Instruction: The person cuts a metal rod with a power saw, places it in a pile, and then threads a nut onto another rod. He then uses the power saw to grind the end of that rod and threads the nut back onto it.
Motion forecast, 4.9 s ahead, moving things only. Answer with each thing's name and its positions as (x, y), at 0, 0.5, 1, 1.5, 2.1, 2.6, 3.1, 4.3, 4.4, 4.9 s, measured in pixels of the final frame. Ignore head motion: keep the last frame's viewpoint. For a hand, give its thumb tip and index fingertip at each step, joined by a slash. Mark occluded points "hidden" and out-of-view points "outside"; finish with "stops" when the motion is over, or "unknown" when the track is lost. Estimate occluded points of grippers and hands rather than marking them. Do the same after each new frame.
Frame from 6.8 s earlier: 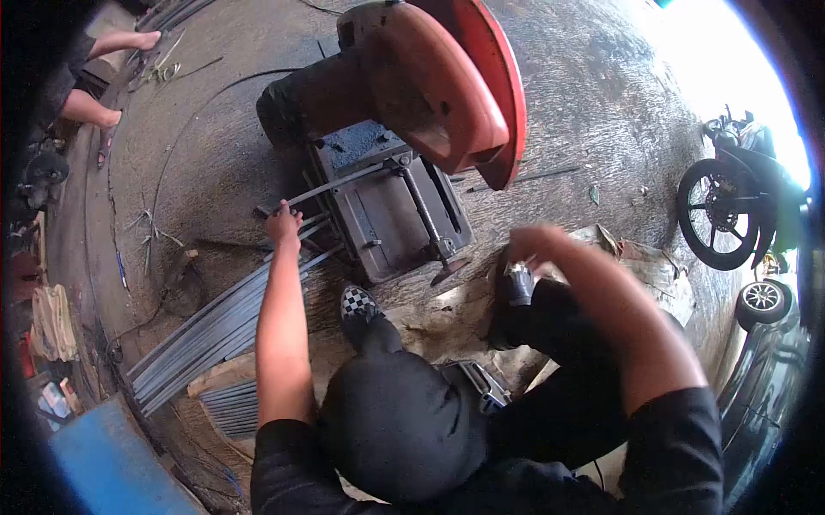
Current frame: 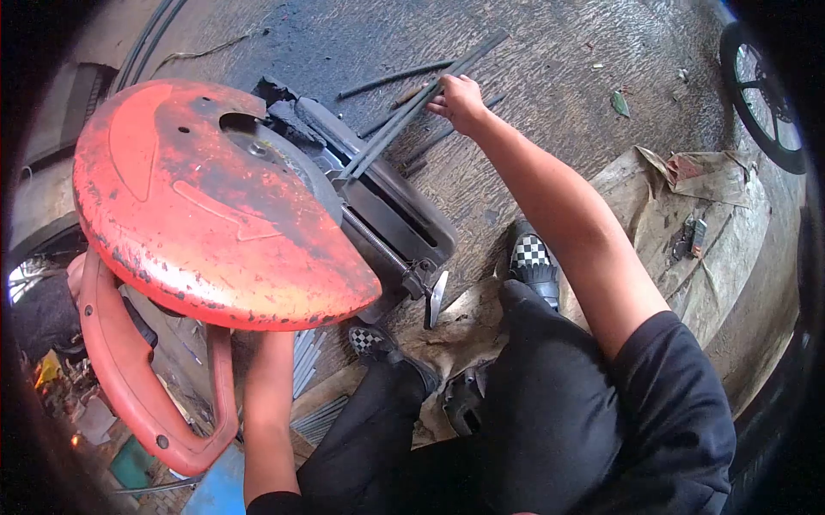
red chop saw: (219, 212) (219, 212) (219, 212) (219, 212) (264, 221) (298, 222) (309, 222) (302, 220) stops
left hand: (302, 269)/(304, 264) (303, 275)/(305, 270) (327, 303)/(326, 294) outside/(162, 478) (355, 424)/(347, 392) (424, 379)/(419, 364) (437, 367)/(429, 358) (461, 401)/(466, 389) (470, 388)/(465, 378) (433, 296)/(448, 293)

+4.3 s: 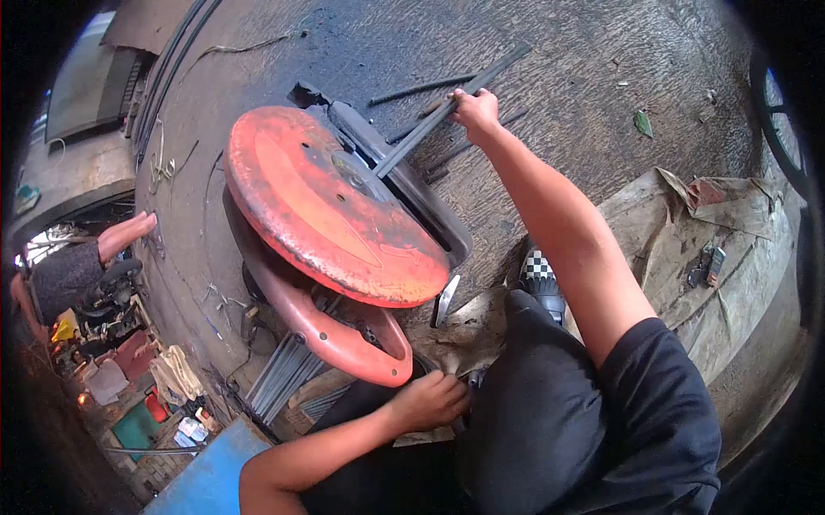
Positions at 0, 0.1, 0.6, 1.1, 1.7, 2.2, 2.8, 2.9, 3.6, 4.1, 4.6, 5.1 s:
left hand: (453, 398)/(458, 387) (465, 388)/(462, 378) (442, 297)/(457, 296) (433, 303)/(444, 293) (452, 307)/(448, 303) (449, 298)/(443, 294) (433, 302)/(443, 293) (432, 302)/(442, 292) (435, 293)/(444, 289) (409, 385)/(401, 385) (421, 353)/(402, 368) (422, 351)/(404, 366)

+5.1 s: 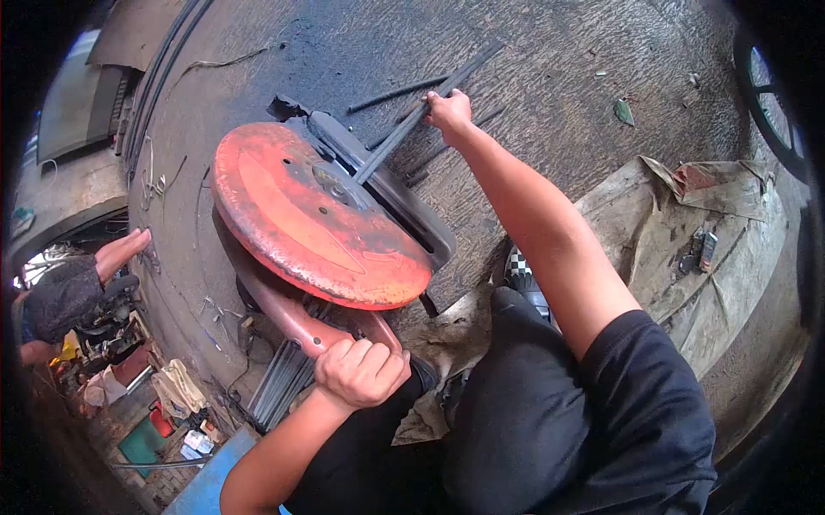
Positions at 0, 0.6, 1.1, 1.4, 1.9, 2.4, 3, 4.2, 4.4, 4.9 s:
red chop saw: (316, 225) (321, 221) (271, 205) (268, 202) (264, 200) (272, 184) (286, 165) (280, 176) (283, 179) (303, 187)
bunch of thin metal rods: (400, 135) (362, 202) stops
metal vise crank handle: (429, 305) (429, 305) (418, 323) (424, 318) (428, 304) (418, 321) (389, 385) stops
left hand: (402, 353)/(385, 367) (394, 378)/(380, 377) (266, 424)/(232, 411) (265, 425)/(232, 415) (267, 426)/(233, 408) (212, 360)/(155, 342) (181, 336)/(176, 306) (251, 370)/(234, 352) (278, 379)/(253, 361) (309, 369)/(271, 354)
right hand: (429, 93)/(439, 95) (470, 183)/(474, 183) (433, 340)/(442, 331) (418, 309)/(421, 308) (427, 283)/(428, 289) (424, 286)/(428, 288) (444, 274)/(457, 258) (278, 313)/(266, 264) (294, 321)/(278, 275) (331, 307)/(315, 264)

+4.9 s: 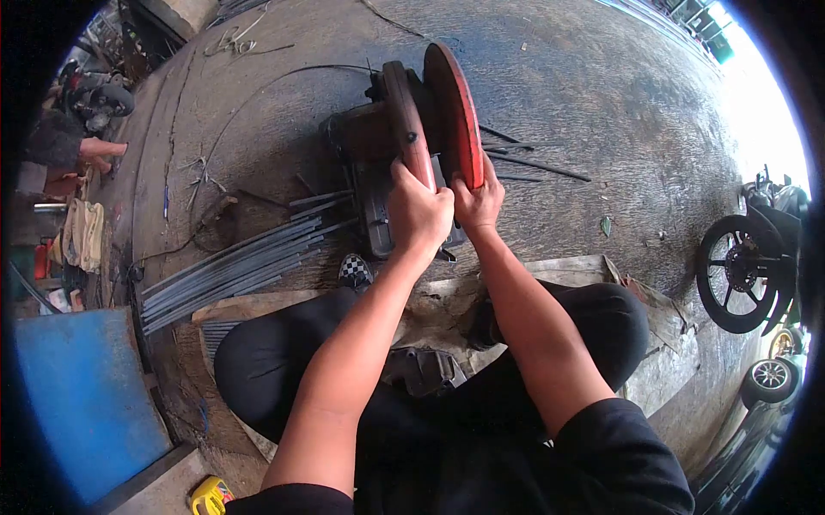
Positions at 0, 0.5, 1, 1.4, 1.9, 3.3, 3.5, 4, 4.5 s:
red chop saw: (423, 126) (422, 136) (423, 142) (424, 143) (423, 146) stops
left hand: (440, 187)/(406, 165) (440, 201)/(407, 175) (442, 208)/(407, 182) (441, 211)/(409, 183) (441, 215)/(408, 187) stops
right hand: (459, 175)/(476, 147) (458, 185)/(476, 158) (459, 190)/(471, 164) (458, 194)/(470, 167) (457, 196)/(469, 171) stops

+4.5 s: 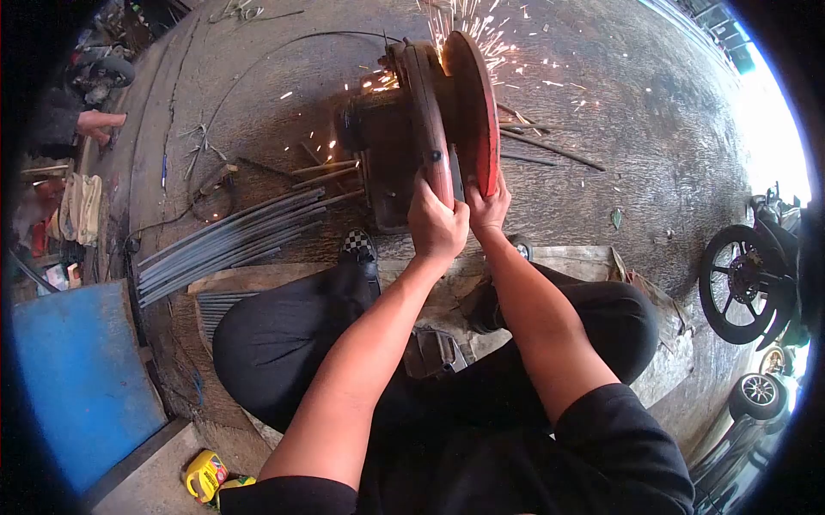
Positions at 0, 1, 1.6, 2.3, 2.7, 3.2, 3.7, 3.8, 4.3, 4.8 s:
right hand: (472, 180)/(485, 156) (474, 150)/(489, 132) (474, 154)/(492, 138) (474, 154)/(491, 141) (472, 153)/(490, 143) (472, 155)/(491, 145) stops

